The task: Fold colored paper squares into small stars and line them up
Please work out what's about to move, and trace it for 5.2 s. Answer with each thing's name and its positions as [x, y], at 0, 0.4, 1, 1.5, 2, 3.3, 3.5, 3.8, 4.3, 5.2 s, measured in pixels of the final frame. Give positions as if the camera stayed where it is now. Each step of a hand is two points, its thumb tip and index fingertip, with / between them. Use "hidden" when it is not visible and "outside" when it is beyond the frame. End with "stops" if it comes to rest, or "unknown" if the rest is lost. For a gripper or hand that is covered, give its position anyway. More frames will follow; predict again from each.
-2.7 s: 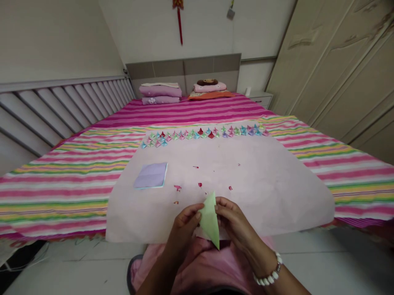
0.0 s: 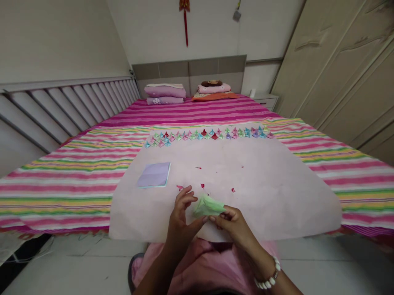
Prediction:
light green origami paper: [207, 206] [208, 207] [206, 211] [209, 209] [209, 209] [215, 222] [212, 216] [210, 212] [208, 210] [210, 221]
left hand: [205, 216]/[195, 201] [204, 215]/[200, 204] [206, 211]/[206, 209] [202, 220]/[213, 215] [210, 216]/[210, 217] [210, 231]/[210, 236] [213, 226]/[218, 234] [194, 199]/[206, 204] [211, 222]/[210, 211] [202, 217]/[209, 216]
right hand: [209, 216]/[215, 221] [209, 217]/[214, 221] [206, 219]/[209, 222] [215, 213]/[213, 215] [210, 212]/[214, 217] [216, 223]/[217, 219] [217, 216]/[217, 216] [215, 212]/[219, 216] [214, 213]/[220, 216] [216, 217]/[216, 213]

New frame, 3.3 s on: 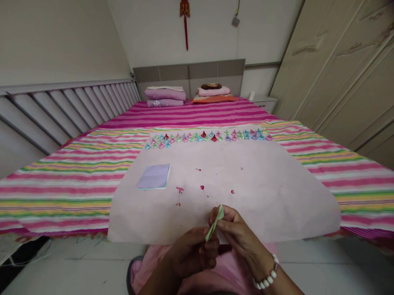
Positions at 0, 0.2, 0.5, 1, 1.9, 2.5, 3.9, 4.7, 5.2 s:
light green origami paper: [215, 223] [212, 217] [210, 213] [208, 212] [209, 222] [205, 224] [206, 210] [215, 228] [214, 227]
left hand: [209, 232]/[210, 238] [212, 227]/[217, 235] [194, 201]/[206, 205] [211, 224]/[209, 212] [202, 219]/[209, 218] [211, 223]/[207, 209] [206, 214]/[206, 225] [208, 226]/[207, 235] [206, 225]/[205, 235]
right hand: [216, 224]/[216, 220] [216, 217]/[217, 217] [214, 214]/[219, 217] [214, 214]/[219, 217] [216, 219]/[215, 214] [209, 217]/[213, 222] [214, 210]/[221, 219] [212, 212]/[212, 217] [213, 214]/[211, 214]

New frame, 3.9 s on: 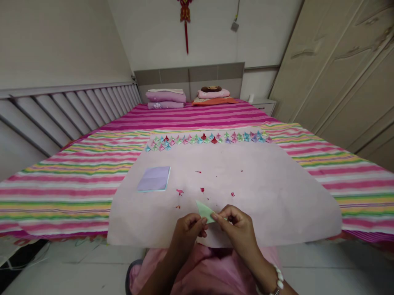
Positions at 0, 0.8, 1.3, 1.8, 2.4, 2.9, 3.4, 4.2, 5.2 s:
light green origami paper: [206, 213] [215, 232] [214, 231] [213, 226] [211, 216] [211, 218] [209, 222] [214, 220] [208, 215]
left hand: [205, 217]/[206, 228] [207, 230]/[207, 239] [206, 229]/[205, 239] [204, 228]/[204, 236] [206, 213]/[211, 216] [209, 218]/[202, 203] [203, 219]/[203, 198] [205, 212]/[205, 209] [205, 222]/[209, 223]
right hand: [214, 213]/[221, 223] [212, 215]/[212, 220] [213, 217]/[211, 217] [214, 215]/[211, 220] [209, 215]/[208, 219] [215, 215]/[208, 208] [212, 219]/[204, 212] [212, 211]/[212, 217] [212, 209]/[211, 219]

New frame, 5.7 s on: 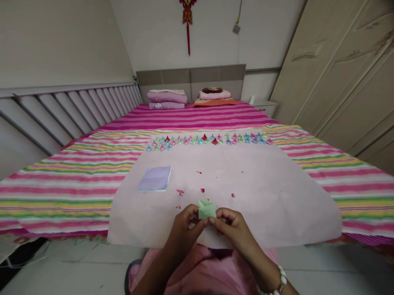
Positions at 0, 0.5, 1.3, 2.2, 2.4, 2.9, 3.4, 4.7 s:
light green origami paper: [207, 211] [204, 212] [206, 226] [209, 211] [207, 210] [208, 214] stops
left hand: [207, 220]/[205, 220] [206, 211]/[197, 204] [204, 207]/[196, 223] [208, 215]/[205, 221] [206, 214]/[199, 210] [204, 216]/[198, 214] [204, 218]/[199, 216] [203, 215]/[205, 219]
right hand: [209, 219]/[214, 224] [206, 221]/[209, 231] [209, 218]/[214, 229] [209, 217]/[212, 228] [207, 219]/[209, 223] [212, 217]/[213, 210] [212, 217]/[211, 209] [214, 221]/[214, 221]

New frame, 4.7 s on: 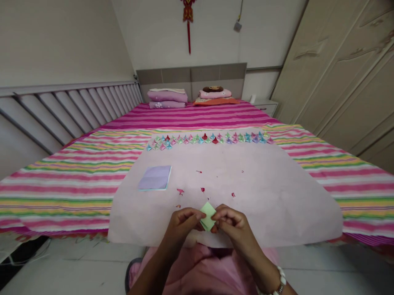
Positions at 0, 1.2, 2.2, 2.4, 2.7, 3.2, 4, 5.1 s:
left hand: [203, 215]/[206, 219] [205, 208]/[206, 215] [206, 215]/[212, 213] [200, 212]/[207, 208] [209, 218]/[210, 218] [204, 218]/[207, 217] [213, 223]/[208, 220] [206, 212]/[206, 221]
right hand: [215, 220]/[215, 220] [214, 210]/[214, 218] [216, 215]/[218, 218] [213, 215]/[215, 218] [212, 216]/[212, 218] [213, 219]/[214, 216] [210, 217]/[214, 220] [218, 206]/[216, 214]

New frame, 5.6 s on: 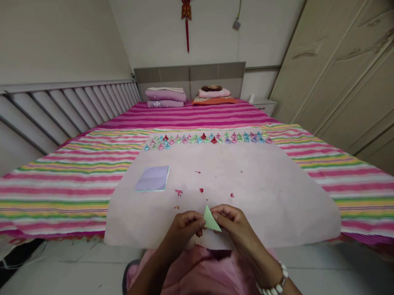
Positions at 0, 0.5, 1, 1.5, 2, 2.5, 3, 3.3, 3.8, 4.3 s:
light green origami paper: [211, 220] [211, 214] [207, 217] [207, 220] [205, 226] [205, 223] [206, 221] [205, 215] [206, 224] [207, 224]
left hand: [206, 220]/[207, 227] [206, 217]/[212, 214] [208, 218]/[216, 216] [205, 217]/[208, 210] [205, 215]/[199, 215] [205, 216]/[199, 212] [206, 215]/[204, 216] [202, 211]/[202, 222] [204, 215]/[199, 224] [206, 215]/[198, 230]
right hand: [212, 213]/[210, 216] [208, 215]/[212, 220] [210, 215]/[206, 220] [212, 217]/[207, 215] [212, 226]/[204, 221] [203, 222]/[207, 230] [204, 220]/[211, 234] [209, 215]/[210, 222] [208, 218]/[212, 225] [208, 216]/[210, 222]

